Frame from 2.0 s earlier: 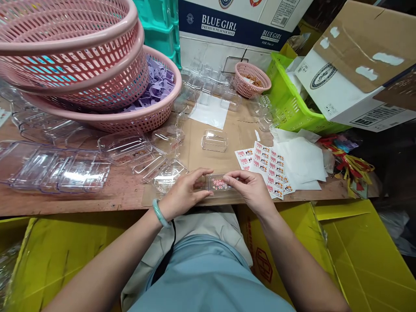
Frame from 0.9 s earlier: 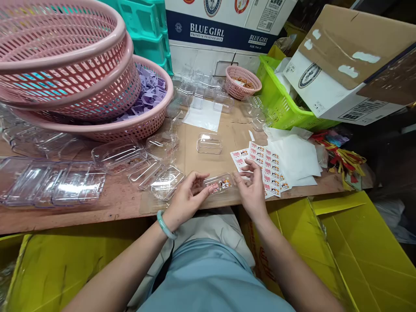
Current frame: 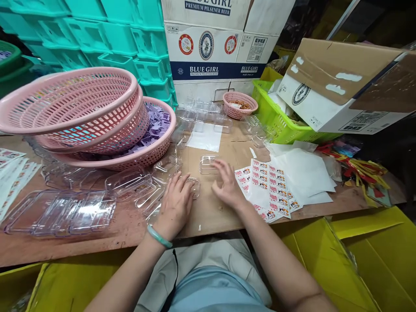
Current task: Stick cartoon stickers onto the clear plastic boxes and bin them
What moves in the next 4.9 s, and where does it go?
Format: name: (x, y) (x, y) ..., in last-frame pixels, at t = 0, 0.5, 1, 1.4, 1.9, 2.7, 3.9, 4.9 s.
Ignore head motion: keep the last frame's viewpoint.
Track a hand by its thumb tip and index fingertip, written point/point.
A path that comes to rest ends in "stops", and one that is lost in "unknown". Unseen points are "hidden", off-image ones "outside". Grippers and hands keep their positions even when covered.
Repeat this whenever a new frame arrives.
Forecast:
clear plastic box: (211, 165) (214, 165) (214, 165) (214, 165) (214, 165) (214, 165) (233, 203) (231, 206)
partly used cartoon sticker sheet: (269, 190) (273, 188) (263, 196) (259, 194) (265, 193) (274, 189) stops
small cartoon sticker: hidden hidden hidden hidden (261, 186) (248, 184) (239, 202) (233, 208)
left hand: (191, 192)/(197, 183) (238, 204)/(236, 193) (250, 198)/(245, 201) (254, 199)/(251, 201) (266, 199)/(263, 198) (247, 182)/(246, 184) (230, 217)/(229, 192) (228, 221)/(230, 194)
right hand: (212, 181)/(207, 164) (246, 208)/(251, 187) (248, 212)/(245, 198) (249, 202)/(246, 189) (268, 192)/(261, 187) (257, 184)/(255, 176) (243, 197)/(242, 198) (237, 202)/(236, 204)

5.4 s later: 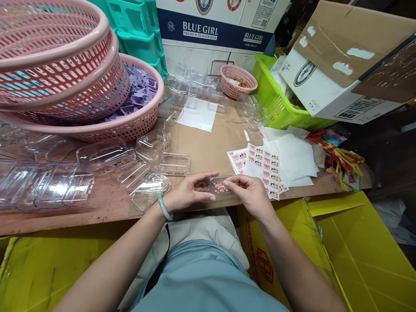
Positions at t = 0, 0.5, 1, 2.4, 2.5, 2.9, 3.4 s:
bunch of clear plastic boxes: (133, 172) (133, 172) (133, 172) (71, 207) (29, 229) (39, 299) hidden
left hand: (216, 200)/(219, 175) (221, 188)/(219, 177) (220, 191)/(218, 180) outside unknown
right hand: (224, 182)/(224, 184) (225, 184)/(219, 183) (228, 183)/(232, 173) (7, 279)/(44, 199) outside unknown

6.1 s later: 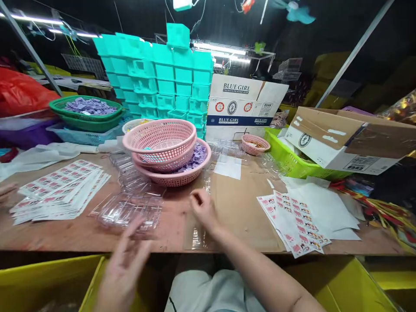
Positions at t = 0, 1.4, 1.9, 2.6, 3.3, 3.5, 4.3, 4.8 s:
clear plastic box: hidden (233, 183) (225, 177) (225, 177) (227, 202) (233, 207) (228, 211) (226, 202)
clear plastic box: hidden (268, 156) (262, 153) (246, 181) (256, 199) (251, 194) (246, 188) (246, 188)
clear plastic box: hidden hidden hidden (255, 157) (228, 184) stops
partly used cartoon sticker sheet: (298, 224) (298, 224) (298, 224) (298, 224) (298, 224) (298, 224) (294, 214) (280, 223)
right hand: (191, 200)/(187, 199) (261, 164)/(271, 154) (262, 160)/(265, 155) (250, 158)/(263, 150) (258, 188)/(263, 174) (246, 204)/(253, 182) (260, 233)/(267, 205) (286, 251)/(275, 234)

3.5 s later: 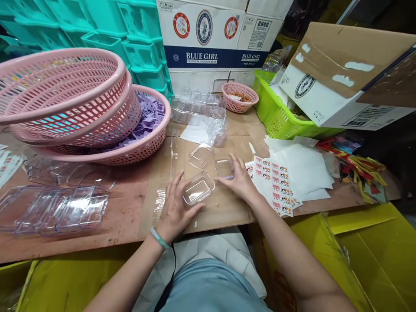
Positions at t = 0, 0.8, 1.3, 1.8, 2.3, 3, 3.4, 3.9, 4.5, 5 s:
clear plastic box: (198, 188) (193, 192) (192, 180) stops
clear plastic box: (224, 167) (221, 159) stops
partly used cartoon sticker sheet: (272, 185) (273, 187) (255, 198) (250, 206) (249, 198) (255, 197) stops
small cartoon sticker: hidden hidden hidden hidden hidden (244, 184) (288, 170) (217, 194) (200, 187) (213, 165)
left hand: (197, 198)/(191, 182) (179, 193)/(188, 175) (220, 213)/(219, 201) (240, 204)/(241, 205) (240, 200)/(242, 200) (245, 197)/(249, 195) (243, 196)/(241, 184) (211, 193)/(214, 197) (196, 190)/(197, 195) (183, 174)/(184, 165)
right hand: (217, 179)/(229, 152) (229, 211)/(241, 181) (255, 229)/(245, 215) (237, 205)/(233, 193) (241, 196)/(235, 191) (248, 191)/(243, 186) (286, 175)/(282, 169) (222, 186)/(220, 182) (209, 179)/(210, 174) (215, 167)/(215, 167)

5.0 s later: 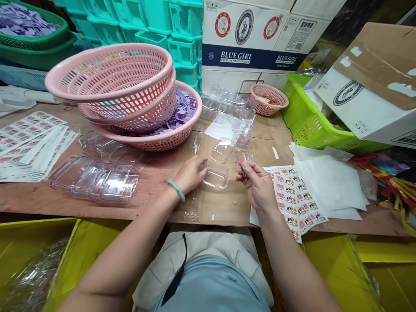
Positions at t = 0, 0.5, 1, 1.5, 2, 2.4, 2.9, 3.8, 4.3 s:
clear plastic box: (215, 175) (216, 196) (218, 193) (217, 197) (216, 203) stops
small cartoon sticker: (241, 162) (231, 174) (225, 184) (220, 192) (216, 203) stops
left hand: (208, 167)/(209, 159) (203, 187)/(208, 178) (210, 197)/(209, 177) (214, 209)/(216, 183) (217, 216)/(221, 188) stops
right hand: (245, 164)/(243, 164) (236, 174)/(234, 176) (230, 183)/(227, 188) (226, 190)/(225, 195) (220, 198)/(224, 208) (218, 199)/(225, 210) (217, 199)/(223, 209) stops

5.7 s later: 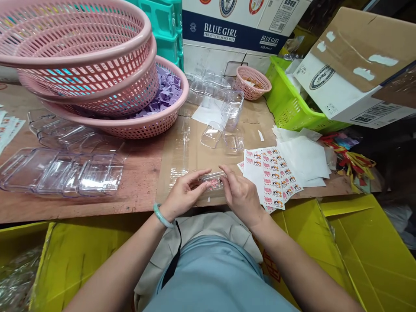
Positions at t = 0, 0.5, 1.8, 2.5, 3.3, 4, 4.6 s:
clear plastic box: (214, 180) (216, 181) (165, 152) stops
partly used cartoon sticker sheet: (263, 178) (263, 178) (267, 184) (256, 181) (255, 185) (249, 185) (236, 185)
small cartoon sticker: (215, 184) (219, 183) (168, 156) stops
small cartoon sticker: hidden hidden hidden hidden (238, 167) (231, 171) (267, 154)
left hand: (213, 183)/(212, 170) (214, 185)/(211, 171) (252, 171)/(245, 167) (240, 173)/(233, 169) (242, 177)/(238, 174) (238, 176)/(233, 177) (219, 180)/(213, 169)
right hand: (224, 179)/(218, 166) (219, 182)/(228, 167) (259, 206)/(254, 188) (243, 185)/(243, 168) (242, 169)/(234, 168) (233, 174)/(227, 169) (262, 163)/(261, 154)

